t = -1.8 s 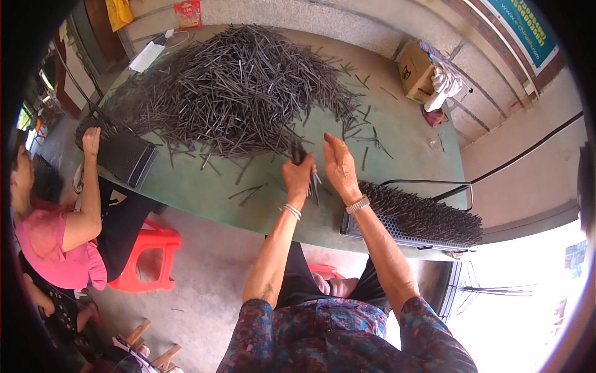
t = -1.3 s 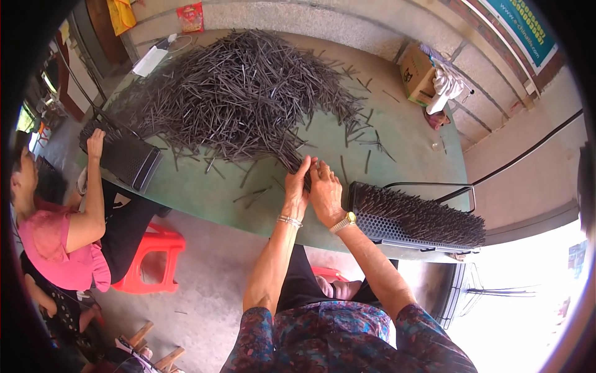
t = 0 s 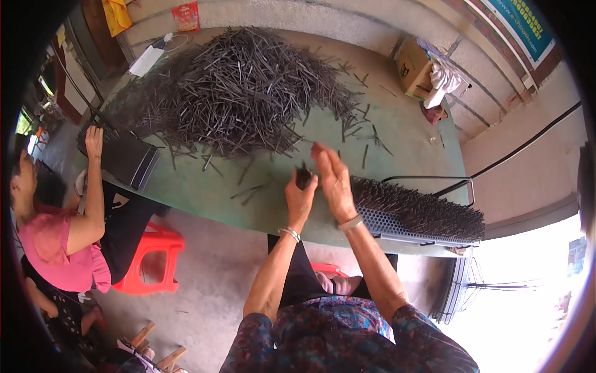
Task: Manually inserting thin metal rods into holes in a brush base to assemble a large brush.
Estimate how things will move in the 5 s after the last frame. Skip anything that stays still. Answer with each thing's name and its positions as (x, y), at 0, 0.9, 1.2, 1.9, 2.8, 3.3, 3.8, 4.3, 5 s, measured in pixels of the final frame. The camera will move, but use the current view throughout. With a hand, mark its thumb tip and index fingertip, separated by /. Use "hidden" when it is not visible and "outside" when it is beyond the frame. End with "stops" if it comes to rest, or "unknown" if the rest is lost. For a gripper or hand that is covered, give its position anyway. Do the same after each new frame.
bundle of thin dark rods: (304, 177) (278, 189) (289, 191) (290, 183) (289, 188) (327, 238) (339, 246) (345, 247) (330, 248)
left hand: (315, 176)/(309, 176) (279, 172)/(280, 177) (291, 172)/(296, 173) (294, 167)/(296, 172) (298, 180)/(298, 179) (340, 236)/(340, 236) (352, 242)/(353, 245) (359, 246)/(359, 245) (345, 242)/(345, 242)
right hand: (322, 153)/(316, 145) (310, 189)/(309, 183) (306, 175)/(311, 171) (305, 215)/(308, 210) (375, 200)/(376, 195) (363, 201)/(366, 196) (354, 201)/(357, 193) (363, 234)/(361, 231) (386, 211)/(385, 208)

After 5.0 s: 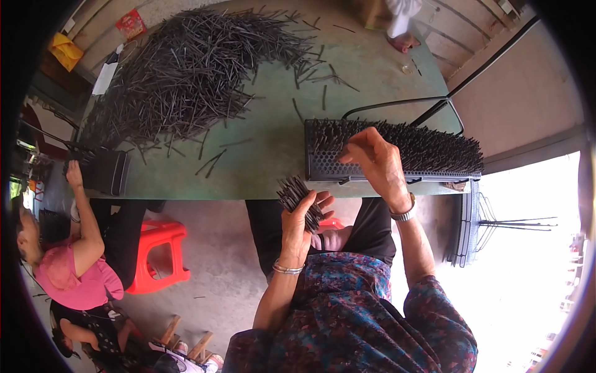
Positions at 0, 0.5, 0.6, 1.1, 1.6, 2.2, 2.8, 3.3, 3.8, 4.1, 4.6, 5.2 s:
bundle of thin dark rods: (299, 201) (304, 202) (305, 202) (310, 204) (311, 204) (306, 205) (311, 201) stops
left hand: (313, 193)/(316, 192) (317, 194)/(322, 196) (319, 195)/(323, 196) (325, 198)/(327, 202) (326, 198)/(327, 201) (321, 199)/(324, 201) (328, 197)/(331, 194) (335, 200)/(337, 195) (335, 200)/(336, 199) (329, 195)/(334, 194) stops
right hand: (349, 151)/(349, 147) (341, 140)/(344, 136) (342, 139)/(345, 137) (328, 149)/(328, 143) (328, 148)/(331, 140) (323, 146)/(325, 141) (328, 184)/(326, 180) (338, 183)/(336, 180) (349, 169)/(348, 168) (353, 138)/(356, 135) (337, 147)/(340, 142) (337, 147)/(338, 138)

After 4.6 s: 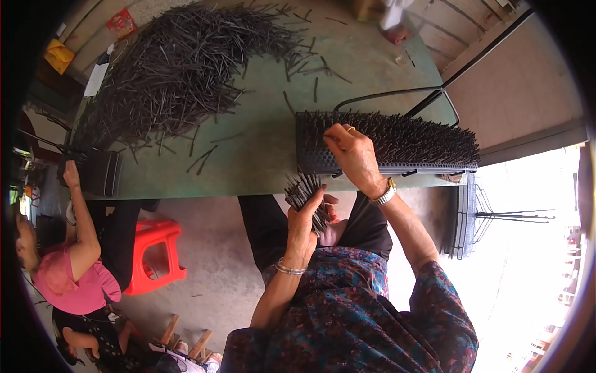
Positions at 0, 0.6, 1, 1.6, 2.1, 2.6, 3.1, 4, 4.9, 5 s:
bundle of thin dark rods: (306, 198) (306, 195) (307, 196) (313, 195) (310, 194) (311, 192) (312, 194) (315, 194) (320, 189) (320, 189)
left hand: (319, 192)/(325, 188) (320, 190)/(324, 190) (322, 190)/(325, 189) (330, 193)/(331, 187) (325, 184)/(327, 185) (329, 185)/(329, 194) (327, 187)/(329, 194) (330, 189)/(332, 193) (337, 184)/(337, 191) (337, 183)/(337, 190)
right hand: (328, 139)/(331, 134) (328, 140)/(328, 130) (327, 174)/(326, 162) (335, 174)/(332, 175) (356, 131)/(356, 127) (356, 130)/(356, 125) (341, 140)/(341, 135) (341, 140)/(345, 135) (354, 136)/(356, 133) (351, 146)/(353, 140)

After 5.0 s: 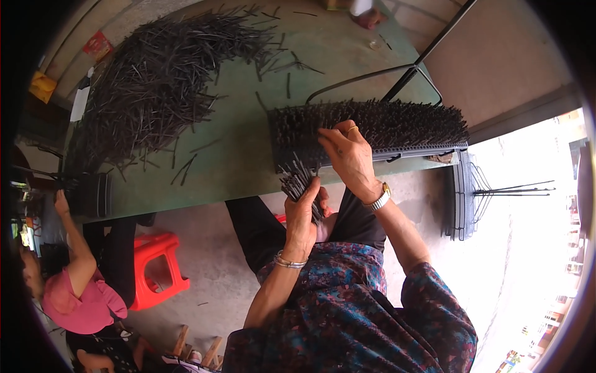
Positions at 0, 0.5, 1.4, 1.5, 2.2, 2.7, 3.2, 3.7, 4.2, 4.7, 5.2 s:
bundle of thin dark rods: (300, 186) (304, 186) (311, 185) (311, 185) (316, 189) (310, 186) (313, 188) (308, 185) (312, 185) stops
left hand: (317, 178)/(318, 185) (319, 176)/(320, 184) (329, 180)/(331, 184) (329, 180)/(331, 184) (332, 182)/(336, 187) (328, 179)/(329, 186) (331, 181)/(336, 184) (325, 177)/(328, 179) (324, 177)/(329, 176) (326, 182)/(331, 182) (327, 181)/(330, 184)
right hand: (326, 139)/(328, 132) (343, 125)/(345, 120) (347, 124)/(352, 118) (346, 122)/(351, 117) (336, 156)/(334, 150) (343, 130)/(343, 125) (338, 167)/(334, 163) (349, 157)/(346, 156) (358, 125)/(358, 122) (354, 130)/(354, 126) (347, 136)/(346, 125)

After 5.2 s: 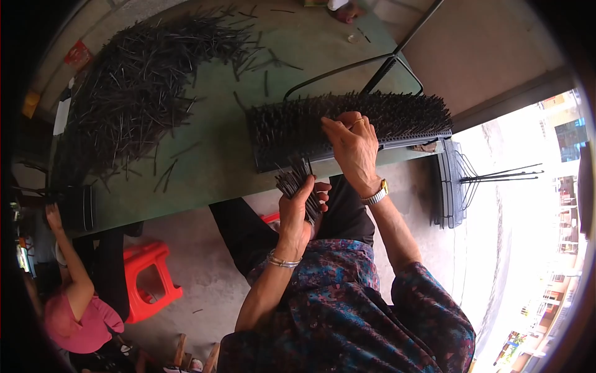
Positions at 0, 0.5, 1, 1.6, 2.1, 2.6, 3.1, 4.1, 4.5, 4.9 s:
left hand: (310, 176)/(313, 179) (318, 181)/(321, 181) (321, 181)/(324, 179) (310, 171)/(312, 172) (309, 174)/(312, 174) (308, 177)/(314, 175) (310, 178)/(315, 179) (315, 177)/(319, 180) stops
right hand: (328, 130)/(327, 119) (318, 167)/(318, 160) (324, 165)/(322, 164) (350, 125)/(350, 122) (352, 127)/(352, 122) (351, 126)/(350, 122) (343, 128)/(339, 122) (333, 152)/(337, 130) (321, 169)/(319, 163) (321, 167)/(319, 162)

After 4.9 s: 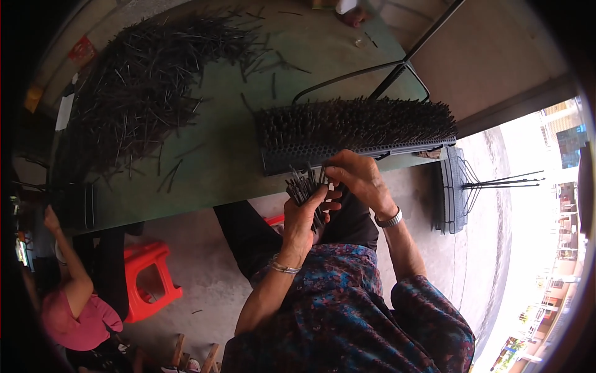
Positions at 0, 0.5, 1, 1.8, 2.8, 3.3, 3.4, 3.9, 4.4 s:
left hand: (323, 185)/(326, 183) (324, 190)/(327, 188) (316, 178)/(319, 178) (315, 181)/(321, 177) (311, 184)/(320, 178) (311, 184)/(319, 179) (311, 184)/(319, 180) (310, 185)/(318, 180) (315, 184)/(324, 181)
right hand: (329, 172)/(327, 166) (332, 173)/(329, 168) (354, 137)/(354, 131) (345, 141)/(345, 135) (349, 131)/(349, 127) (346, 138)/(348, 133) (345, 142)/(345, 137) (348, 138)/(349, 134) (337, 133)/(339, 131)

